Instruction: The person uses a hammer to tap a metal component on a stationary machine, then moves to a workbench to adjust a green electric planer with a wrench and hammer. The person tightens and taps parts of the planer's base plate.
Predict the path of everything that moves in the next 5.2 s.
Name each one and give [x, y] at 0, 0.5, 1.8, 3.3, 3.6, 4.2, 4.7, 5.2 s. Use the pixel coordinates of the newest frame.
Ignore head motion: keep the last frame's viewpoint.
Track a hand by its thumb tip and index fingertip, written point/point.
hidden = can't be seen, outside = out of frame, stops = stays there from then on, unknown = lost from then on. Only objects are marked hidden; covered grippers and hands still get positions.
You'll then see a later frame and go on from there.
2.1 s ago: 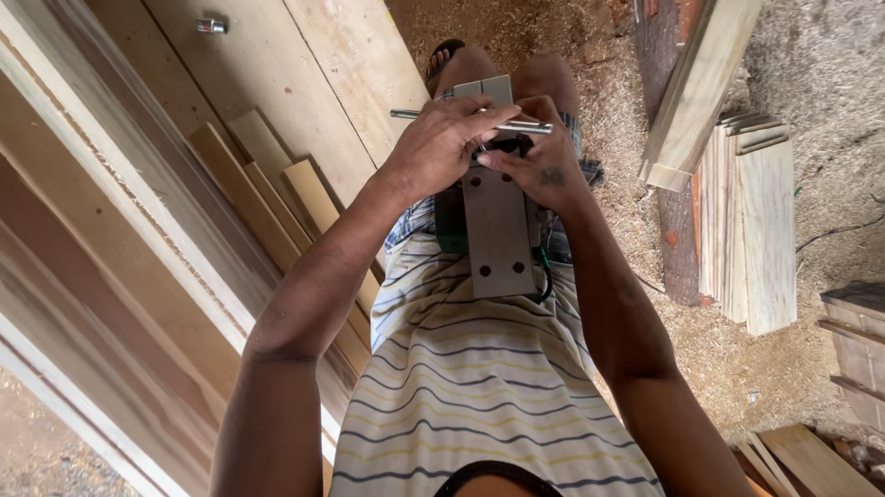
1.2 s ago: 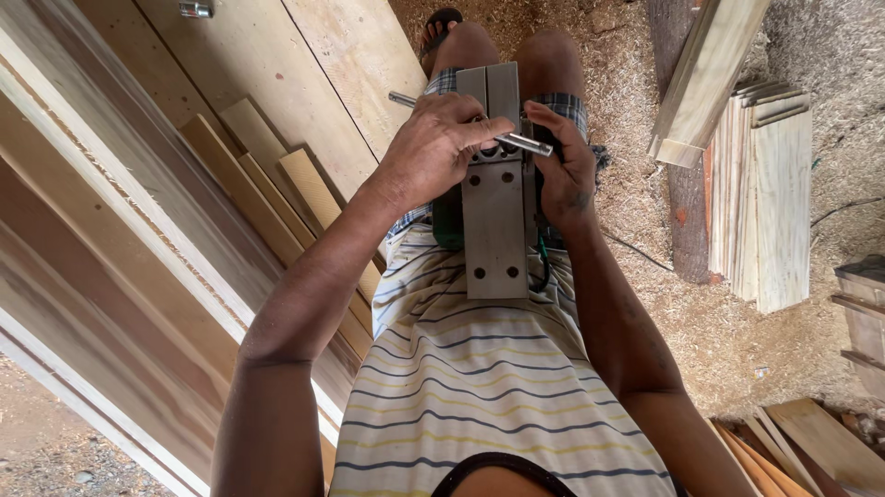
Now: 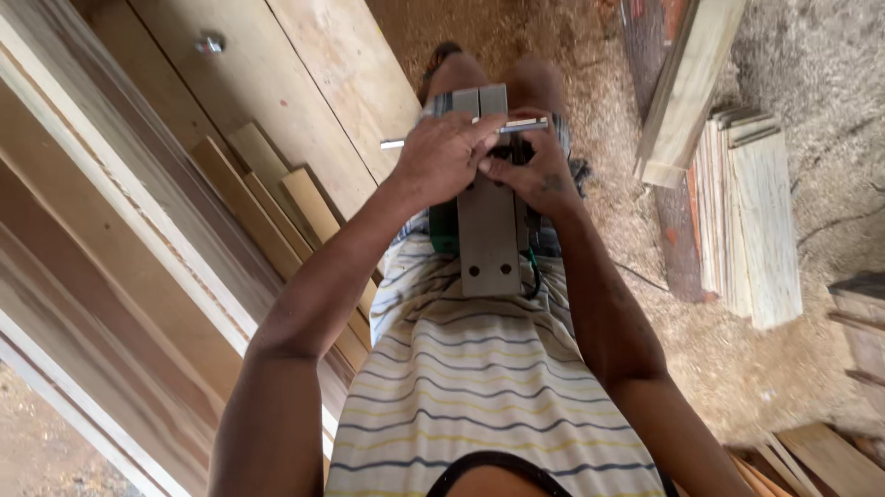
green electric planer with metal base plate: [487, 196] [484, 200] [467, 206] [474, 206] [461, 211] [458, 206] [463, 200] [468, 199]
chrome T-handle socket wrench: [466, 134] [458, 140] [446, 123] [446, 147] [394, 157] [401, 175] [410, 160] [419, 134]
left hand: [490, 146]/[506, 121] [573, 102]/[548, 17] [420, 159]/[406, 157] [451, 158]/[449, 132] [408, 165]/[404, 158] [410, 194]/[429, 168] [419, 176]/[444, 156] [460, 161]/[455, 147]
right hand: [487, 162]/[501, 126] [477, 164]/[482, 144] [414, 82]/[448, 127] [518, 163]/[525, 147] [507, 180]/[516, 151] [505, 178]/[513, 148] [509, 169]/[512, 142] [421, 142]/[440, 98]

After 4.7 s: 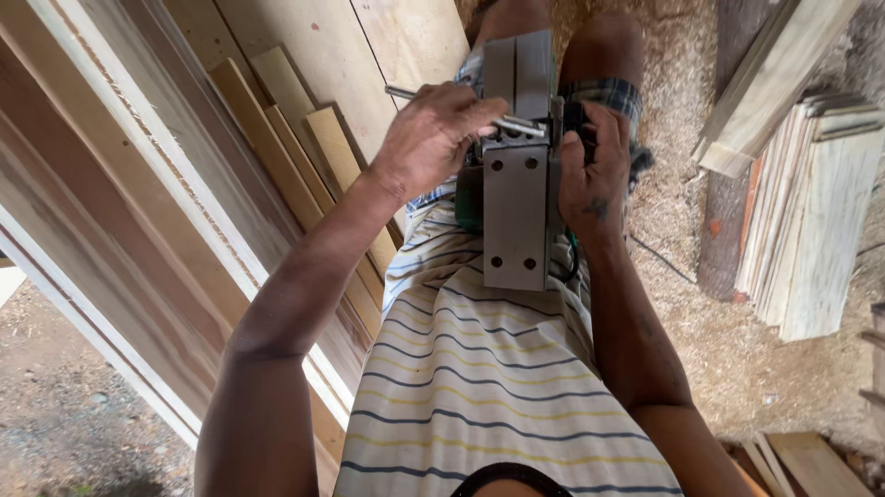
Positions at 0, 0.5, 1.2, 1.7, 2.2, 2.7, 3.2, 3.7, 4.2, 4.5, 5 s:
green electric planer with metal base plate: [516, 166] [531, 173] [531, 173] [531, 173] [531, 173] [523, 174] [508, 184] [508, 192] [508, 185] [503, 182] [507, 161]
chrome T-handle socket wrench: [466, 113] [479, 84] [494, 83] [482, 84] [463, 88] [445, 111] [445, 142] [450, 126] [457, 152] [475, 126] [396, 112]
left hand: [472, 133]/[504, 115] [519, 122]/[516, 104] [529, 106]/[517, 102] [521, 95]/[507, 90] [488, 86]/[475, 69] [460, 97]/[463, 80] [428, 160]/[471, 142] [462, 140]/[464, 99] [447, 174]/[465, 115] [486, 137]/[455, 108] [419, 108]/[380, 60]
right hand: [573, 139]/[583, 107] [487, 98]/[515, 48] [479, 75]/[513, 76] [480, 81]/[503, 73] [507, 30]/[520, 21] [576, 129]/[587, 100] [553, 136]/[566, 102] [548, 144]/[563, 108] [553, 141]/[568, 106] [558, 144]/[570, 108] [584, 145]/[588, 99]

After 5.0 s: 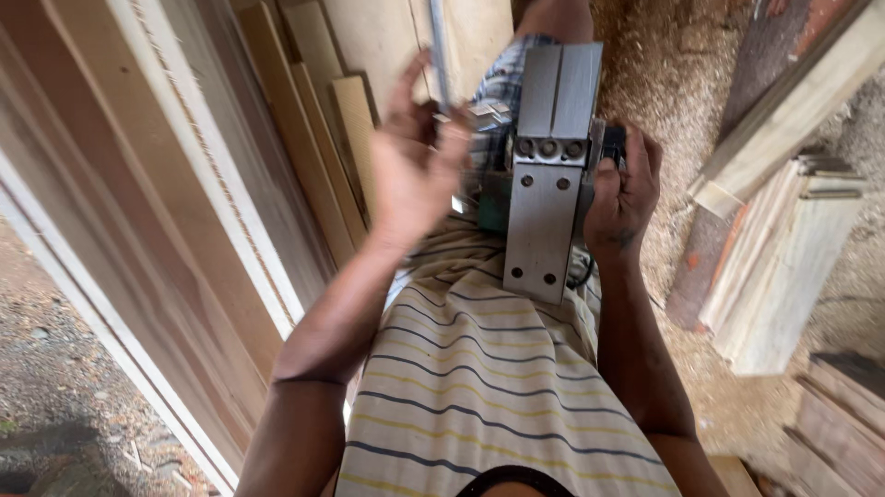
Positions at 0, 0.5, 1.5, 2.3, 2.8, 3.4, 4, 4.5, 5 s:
green electric planer with metal base plate: [548, 177] [549, 172] [537, 169] [571, 72] [582, 102] [536, 111] [538, 128] stops
chrome T-handle socket wrench: [447, 108] [426, 132] [410, 54] [386, 76] [386, 76] [386, 76] hidden hidden hidden
claw hammer with wooden handle: hidden hidden hidden [479, 441] [486, 434] [475, 211] [491, 186] stops
left hand: [465, 106]/[435, 49] [429, 134]/[430, 104] [414, 43]/[408, 42] [498, 430]/[484, 439] [499, 422]/[477, 423] [496, 212]/[489, 193] [526, 169]/[519, 149] [528, 170]/[525, 144] [527, 173]/[528, 146]
right hand: [610, 170]/[621, 126] [612, 176]/[621, 128] [611, 160]/[612, 117] outside [638, 42]/[632, 13] [616, 100]/[622, 59] [630, 110]/[640, 66] [635, 108]/[643, 71] [637, 106]/[644, 70]

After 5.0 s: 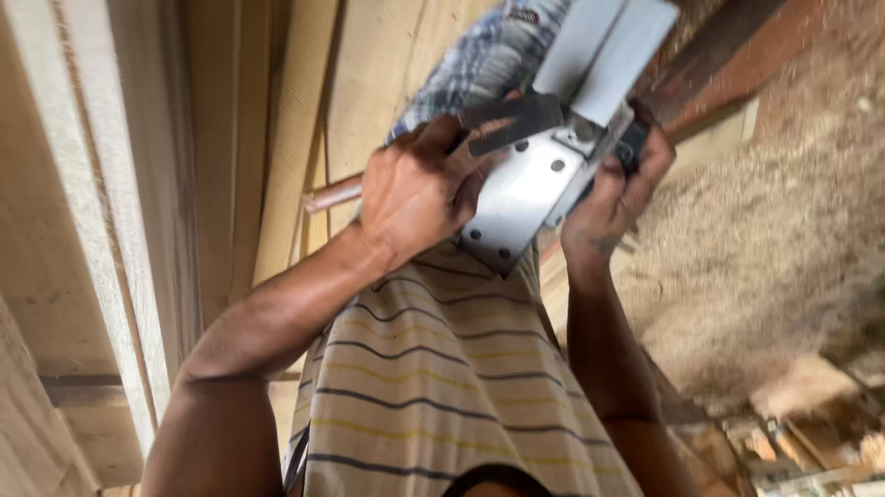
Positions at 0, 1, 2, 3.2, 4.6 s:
green electric planer with metal base plate: [556, 148] [554, 148] [552, 146] [542, 147] [486, 150]
claw hammer with wooden handle: [436, 160] [443, 168] [440, 162] [448, 161] [293, 85]
left hand: [482, 165]/[503, 138] [479, 169]/[501, 133] [478, 167]/[498, 135] [484, 164]/[510, 126] outside
right hand: [609, 155]/[634, 123] [603, 165]/[635, 118] [603, 165]/[633, 124] [606, 158]/[634, 120] [562, 156]/[579, 121]

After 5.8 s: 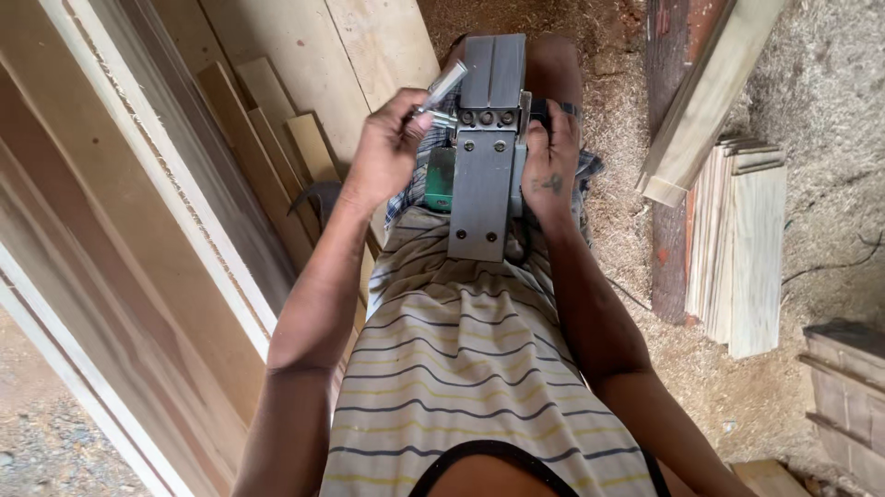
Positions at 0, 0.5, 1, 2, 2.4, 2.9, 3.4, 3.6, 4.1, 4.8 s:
green electric planer with metal base plate: [485, 152] [498, 150] [498, 151] [509, 140] [507, 147] [507, 145] [509, 144] [509, 144] [509, 143] [500, 143]
chrome T-handle socket wrench: [426, 108] [484, 90] [485, 85] [501, 73] [499, 81] [505, 83] [500, 84] [502, 91] [501, 80] [502, 76]
left hand: [431, 115]/[438, 104] [483, 112]/[509, 92] [483, 114]/[518, 100] [500, 95]/[536, 74] [512, 109]/[529, 86] [504, 108]/[536, 94] [509, 105]/[533, 82] [515, 109]/[537, 82] [505, 102]/[535, 63] [355, 203]/[307, 187]
right hand: [534, 128]/[547, 105] [546, 126]/[553, 103] [548, 123]/[549, 101] [517, 100]/[529, 46] [555, 106]/[550, 85] [555, 112]/[555, 77] [559, 122]/[552, 81] [559, 120]/[553, 83] [531, 116]/[528, 82] [500, 100]/[508, 84]

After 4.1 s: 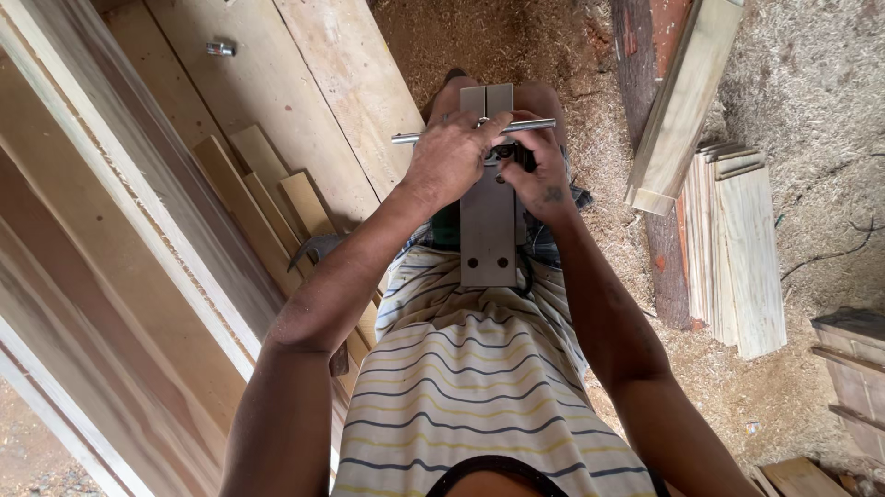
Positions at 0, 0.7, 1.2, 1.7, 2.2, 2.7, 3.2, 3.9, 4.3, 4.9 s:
chrome T-handle socket wrench: [476, 130] [475, 128] [479, 124] [485, 130] [484, 120] [494, 131] [481, 122] [458, 132] [449, 143] [444, 131]
claw hammer with wooden handle: [329, 297] [329, 283] [340, 191] [403, 144] [316, 197] [327, 211] stops
left hand: [482, 149]/[505, 112] [350, 252]/[302, 242] [368, 189]/[347, 171] [437, 127]/[455, 82] [343, 176]/[319, 156] [471, 145]/[507, 100] [468, 148]/[492, 142] [463, 146]/[460, 146] [453, 162]/[445, 145] [453, 149]/[441, 137]
right hand: [506, 161]/[500, 132] [476, 150]/[482, 134] [474, 149]/[480, 130] [478, 150]/[488, 136] [481, 146]/[487, 128] [493, 154]/[496, 134] [496, 88]/[499, 109] [456, 80]/[478, 119] [419, 84]/[453, 110] [526, 135]/[519, 133]

